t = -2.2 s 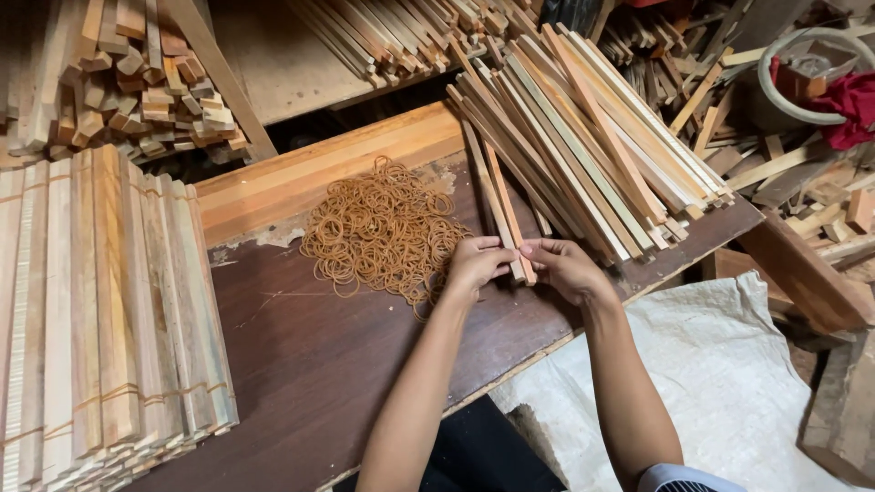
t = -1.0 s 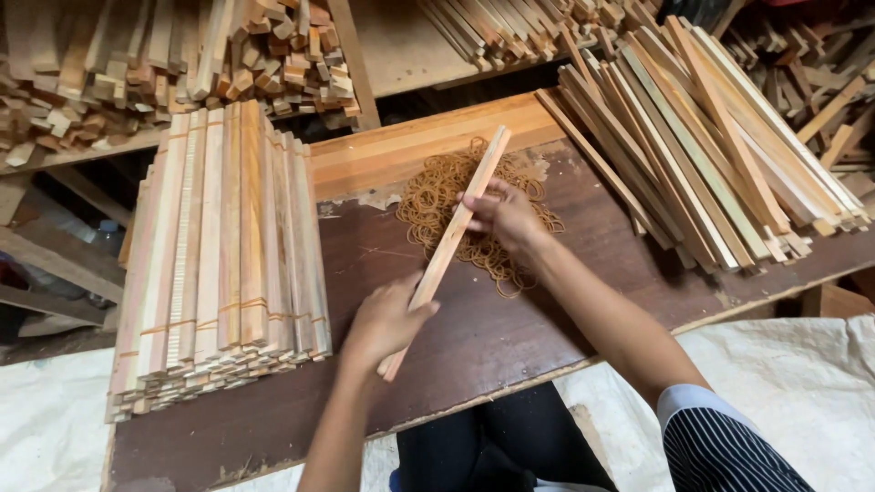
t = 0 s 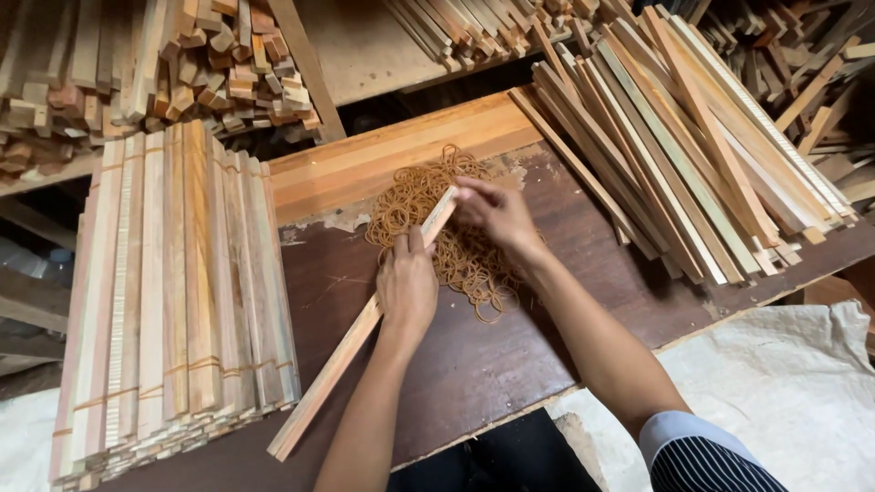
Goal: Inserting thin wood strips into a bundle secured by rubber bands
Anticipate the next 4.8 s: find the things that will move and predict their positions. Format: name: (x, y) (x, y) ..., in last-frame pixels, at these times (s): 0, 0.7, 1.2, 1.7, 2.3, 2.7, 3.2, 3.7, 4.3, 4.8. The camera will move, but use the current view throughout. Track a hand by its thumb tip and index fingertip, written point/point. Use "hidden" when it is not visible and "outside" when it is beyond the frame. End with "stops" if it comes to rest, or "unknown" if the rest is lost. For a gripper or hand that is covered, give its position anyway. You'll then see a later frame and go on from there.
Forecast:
bundle of thin wood strips: (366, 321) (363, 319) (367, 321) (378, 332) (411, 361) (421, 366) (409, 370) (418, 167) (420, 184) (462, 236)
tan rubber band: hidden (516, 183) (497, 178) (464, 236) (530, 271) (553, 299) (540, 283) (560, 264) (481, 318) (445, 354)
left hand: (430, 246)/(415, 231) (427, 246)/(411, 228) (430, 248)/(420, 231) (438, 256)/(428, 215) (503, 308)/(513, 271) (518, 329)/(539, 294) (507, 323)/(526, 281) (538, 270)/(509, 272) (454, 268)/(450, 248) (454, 298)/(461, 268)
right hand: (460, 189)/(459, 172) (513, 188)/(510, 182) (501, 184)/(490, 161) (487, 265)/(492, 274) (515, 249)/(497, 247) (501, 282)/(513, 296) (558, 273)/(551, 237) (575, 271)/(567, 247) (464, 313)/(463, 319) (475, 255)/(479, 274)

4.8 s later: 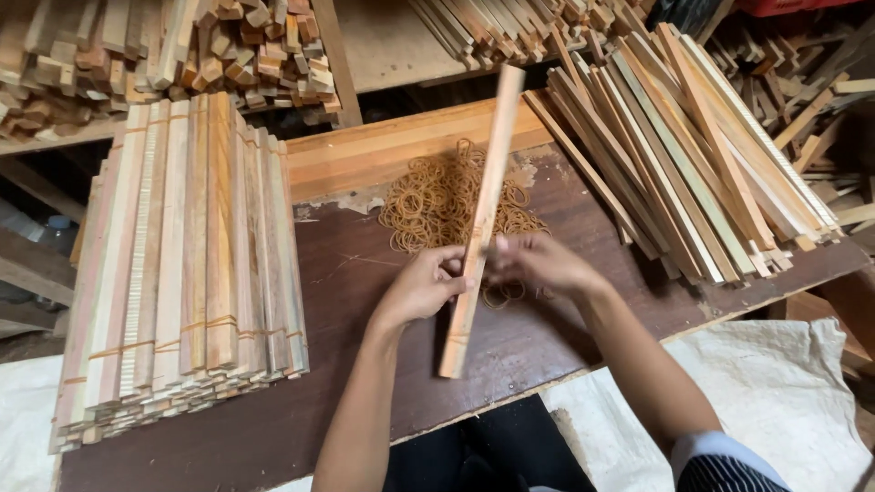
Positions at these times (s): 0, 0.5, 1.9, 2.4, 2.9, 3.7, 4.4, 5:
bundle of thin wood strips: (481, 225) (451, 268) (394, 316) (393, 321) (395, 319) (400, 327) (416, 332) (422, 350)
tan rubber band: (457, 338) hidden (317, 409) (315, 413) (317, 409) (318, 412) (313, 414) (322, 441)
tan rubber band: hidden hidden (506, 217) (504, 204) (505, 199) (501, 219) (529, 244) (524, 261)
left hand: (468, 285)/(476, 258) (447, 304)/(431, 289) (463, 246)/(454, 225) (466, 251)/(459, 229) (465, 248)/(460, 226) (481, 254)/(476, 236) (508, 272)/(515, 236) (510, 290)/(516, 252)
right hand: (494, 243)/(496, 262) (498, 189)/(519, 154) (512, 219)/(512, 209) (514, 199)/(500, 189) (507, 208)/(497, 188) (504, 211)/(500, 179) (585, 222)/(549, 214) (592, 238)/(535, 232)

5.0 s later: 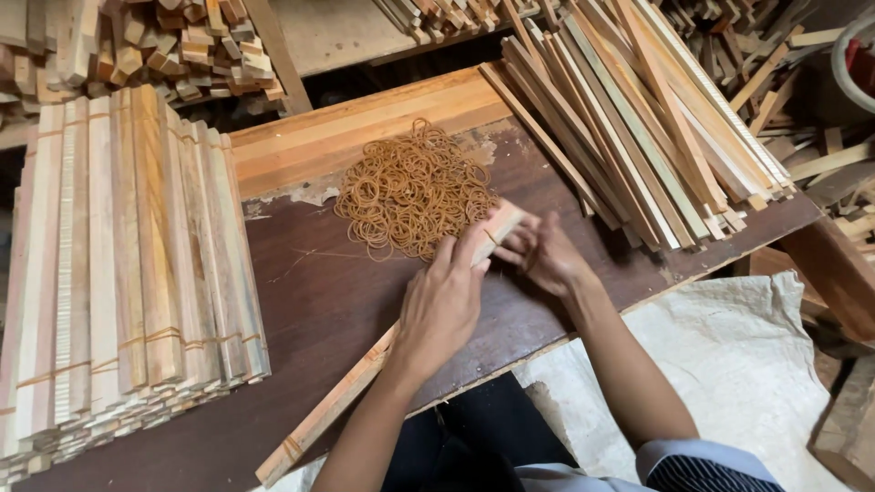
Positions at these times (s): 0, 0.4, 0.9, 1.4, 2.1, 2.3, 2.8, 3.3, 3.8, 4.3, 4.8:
bundle of thin wood strips: (390, 342) (369, 325) (426, 119) (405, 135) (350, 193) (300, 197) (174, 211) (134, 225) (141, 217) stops
tan rubber band: (293, 448) (235, 381) (350, 22) (332, 19) (288, 54) hidden hidden hidden hidden hidden hidden
tan rubber band: (491, 236) (529, 260) (520, 235) (478, 264) (386, 336) (335, 360) hidden hidden hidden hidden hidden
left hand: (476, 269)/(479, 230) (499, 279)/(505, 255) (513, 237)/(503, 208) (475, 251)/(461, 236) (383, 300)/(360, 258) (336, 322)/(311, 283) (194, 312)/(182, 283) (125, 303)/(120, 278) (175, 268)/(132, 240) (531, 248)/(533, 226) (625, 143)/(569, 143)
right hand: (556, 207)/(499, 205) (540, 253)/(532, 243) (533, 246)/(526, 223) (469, 291)/(468, 279) (390, 332)/(378, 280) (324, 352)/(321, 266) (211, 321)/(200, 246) (137, 323)/(149, 286) (200, 305)/(193, 246) (539, 240)/(536, 228) (634, 109)/(670, 86)

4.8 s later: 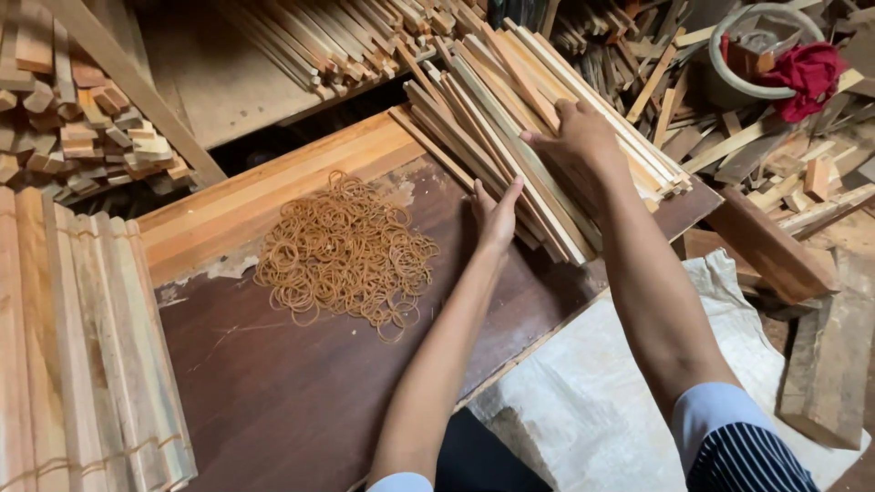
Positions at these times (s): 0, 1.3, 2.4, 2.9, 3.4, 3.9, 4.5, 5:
bundle of thin wood strips: hidden hidden (510, 131) (513, 139) (467, 154) (337, 230) (314, 312) (288, 362)
pile of loose wood strips: (540, 139) (527, 157) (517, 170) (520, 166) (518, 177) stops
left hand: (522, 177)/(477, 181) (501, 202)/(450, 191) (471, 218)/(420, 208) (484, 220)/(438, 195) (495, 227)/(476, 208) (377, 340)/(354, 304) (285, 443)/(282, 391) (328, 308)/(310, 285)
right hand: (528, 140)/(557, 112) (488, 189)/(488, 177) (529, 171)/(533, 158) (538, 169)/(539, 166) (492, 216)/(485, 222) (349, 286)/(351, 277) (323, 225)/(343, 190) (318, 256)/(362, 198)

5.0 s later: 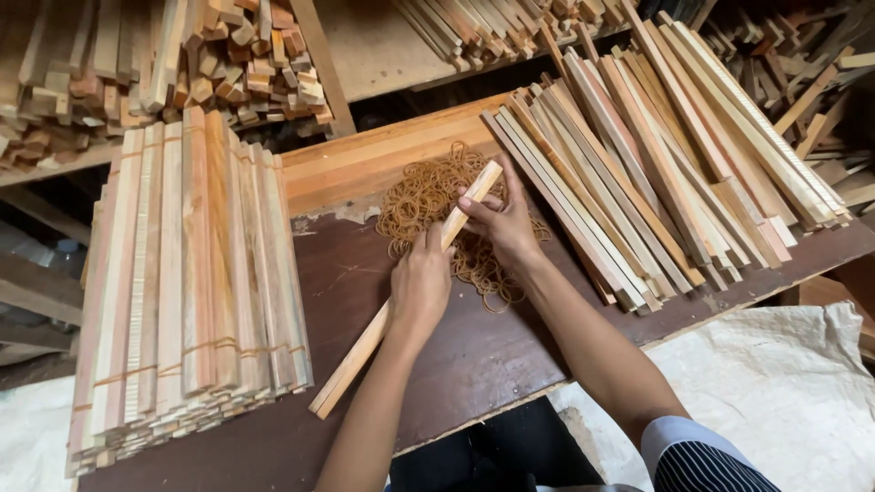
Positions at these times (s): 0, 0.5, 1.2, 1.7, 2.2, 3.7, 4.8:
bundle of thin wood strips: (406, 287) (392, 301) (386, 308) (391, 312) (395, 318) (387, 352) (484, 190)
tan rubber band: hidden hidden (511, 214) (501, 192) (495, 213) (527, 284) (462, 329)
left hand: (450, 251)/(438, 226) (447, 242)/(434, 228) (441, 251)/(427, 235) (451, 260)/(441, 243) (465, 265)/(457, 245) (484, 320)/(494, 290) (472, 285)/(472, 264)
right hand: (459, 200)/(504, 158) (450, 210)/(481, 167) (508, 217)/(509, 213) (519, 176)/(497, 178) (490, 199)/(480, 195) (538, 288)/(532, 263) (499, 224)/(489, 220)

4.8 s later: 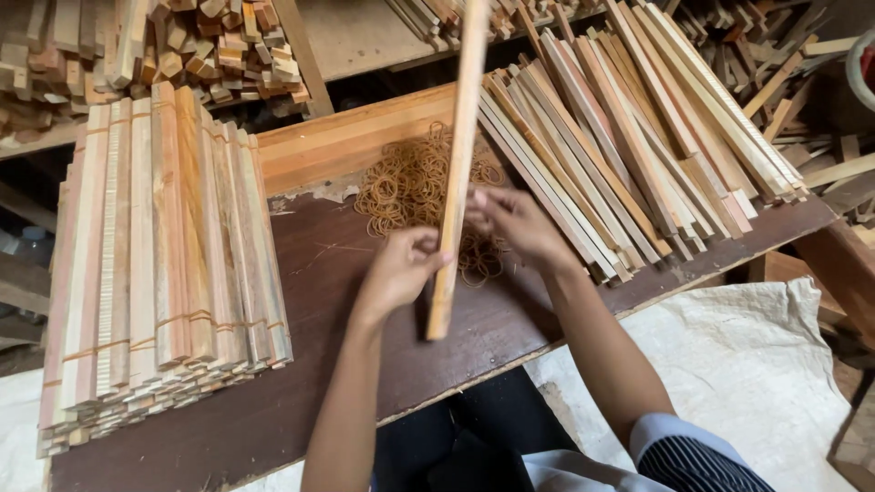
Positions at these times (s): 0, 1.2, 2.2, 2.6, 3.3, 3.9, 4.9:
bundle of thin wood strips: (459, 164) (374, 301) (373, 305) (383, 319) (399, 324) (374, 126) (422, 162)
tan rubber band: (440, 303) (298, 400) (285, 402) (301, 427) (303, 421) (255, 44) (381, 15)
tan rubber band: hidden (476, 268) (467, 212) (491, 223) (491, 229) (518, 234) (454, 293)
left hand: (449, 259)/(449, 239) (447, 224)/(432, 205) (455, 228)/(442, 198) (453, 237)/(445, 208) (483, 252)/(480, 218) (492, 224)/(507, 206) (452, 260)/(445, 261)
right hand: (475, 198)/(465, 195) (493, 277)/(494, 270) (475, 229)/(475, 218) (551, 218)/(524, 203) (543, 203)/(524, 200) (527, 245)/(520, 217) (457, 293)/(453, 271)

